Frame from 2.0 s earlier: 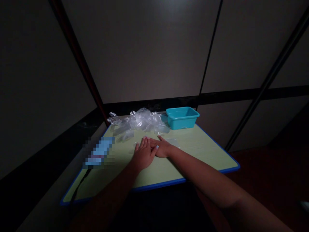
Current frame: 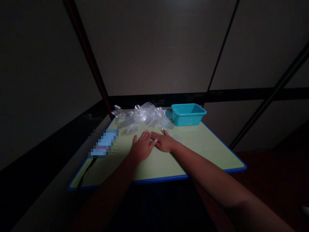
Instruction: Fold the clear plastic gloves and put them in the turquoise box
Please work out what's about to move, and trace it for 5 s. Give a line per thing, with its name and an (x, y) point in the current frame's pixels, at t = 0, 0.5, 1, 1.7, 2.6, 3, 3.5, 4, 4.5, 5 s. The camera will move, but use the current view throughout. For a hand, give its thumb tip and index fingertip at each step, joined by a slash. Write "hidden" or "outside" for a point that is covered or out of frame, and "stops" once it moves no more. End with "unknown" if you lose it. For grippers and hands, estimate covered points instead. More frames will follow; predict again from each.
left hand: (154, 141)/(151, 134) (156, 142)/(148, 136) (152, 140)/(141, 134) (159, 140)/(149, 133) unknown

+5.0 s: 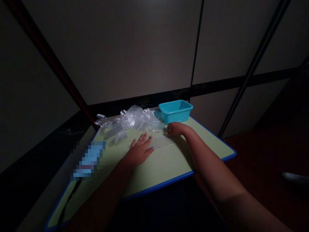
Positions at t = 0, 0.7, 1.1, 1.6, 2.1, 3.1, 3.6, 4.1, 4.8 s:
left hand: (152, 148)/(152, 137) (129, 140)/(129, 140) (129, 144)/(129, 144) (131, 145)/(130, 145) (130, 145)/(129, 145) (130, 140)/(128, 138) (129, 145)/(126, 137) stops
right hand: (167, 134)/(168, 133) (168, 139)/(169, 136) (167, 139)/(168, 136) (154, 137)/(154, 132) (139, 153)/(135, 144) (138, 154)/(133, 145) (138, 154)/(134, 144) (138, 155)/(133, 145) (137, 151)/(134, 143)

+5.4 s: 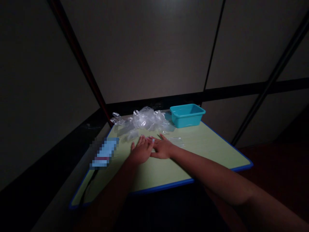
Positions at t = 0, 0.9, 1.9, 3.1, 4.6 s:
left hand: (152, 141)/(150, 138) (150, 147)/(143, 142) (156, 145)/(146, 140) (145, 146)/(139, 140) (152, 146)/(149, 137)
right hand: (149, 155)/(146, 140) (149, 154)/(146, 141) (150, 154)/(147, 140) (148, 155)/(146, 141) (159, 142)/(157, 133)

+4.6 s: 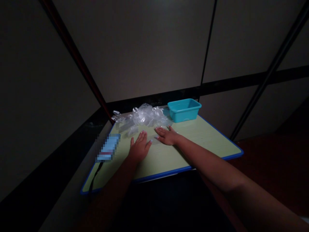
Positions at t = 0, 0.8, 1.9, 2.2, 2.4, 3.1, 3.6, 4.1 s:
left hand: (150, 141)/(147, 133) (149, 142)/(146, 135) (148, 141)/(144, 134) (153, 142)/(150, 134) (162, 142)/(157, 132) (152, 134)/(143, 128) (155, 140)/(145, 133) (154, 139)/(147, 132)
right hand: (156, 137)/(154, 129) (161, 131)/(158, 124) (173, 129)/(175, 128) (172, 133)/(175, 132) stops

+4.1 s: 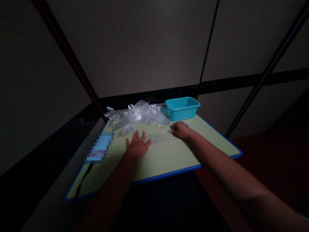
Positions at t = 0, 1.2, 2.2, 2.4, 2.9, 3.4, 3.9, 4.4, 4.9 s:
clear plastic glove: (155, 138) (155, 138) (155, 139) (154, 138) (153, 136) (148, 135) (148, 134) (149, 136) (146, 136)
left hand: (151, 138)/(143, 131) (162, 142)/(159, 132) (165, 144)/(154, 133) (165, 144)/(154, 133) (166, 144)/(154, 133) (164, 142)/(153, 132) (155, 134)/(153, 125) (147, 132)/(147, 129) (140, 129)/(143, 129)
right hand: (170, 131)/(174, 131) (170, 134)/(173, 132) (170, 130)/(168, 127) (169, 129)/(168, 126) (161, 121)/(161, 119) (148, 121)/(148, 119) (144, 124)/(143, 121) (152, 127)/(153, 122) (145, 143)/(150, 128)

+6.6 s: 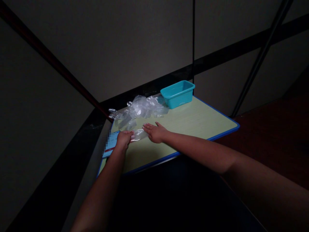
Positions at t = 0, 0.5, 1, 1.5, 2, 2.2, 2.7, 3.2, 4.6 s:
left hand: (135, 131)/(133, 133) (135, 130)/(133, 133) (133, 130)/(130, 125) (146, 135)/(142, 128) (145, 135)/(141, 130) (145, 135)/(142, 130) (145, 136)/(142, 129) (140, 136)/(140, 130) (135, 133)/(135, 134)
right hand: (149, 136)/(142, 128) (145, 142)/(140, 134) (144, 142)/(140, 135) (145, 143)/(140, 136) (147, 143)/(143, 136) (150, 143)/(146, 133) (149, 141)/(144, 134) (151, 134)/(146, 131) (150, 136)/(145, 129)

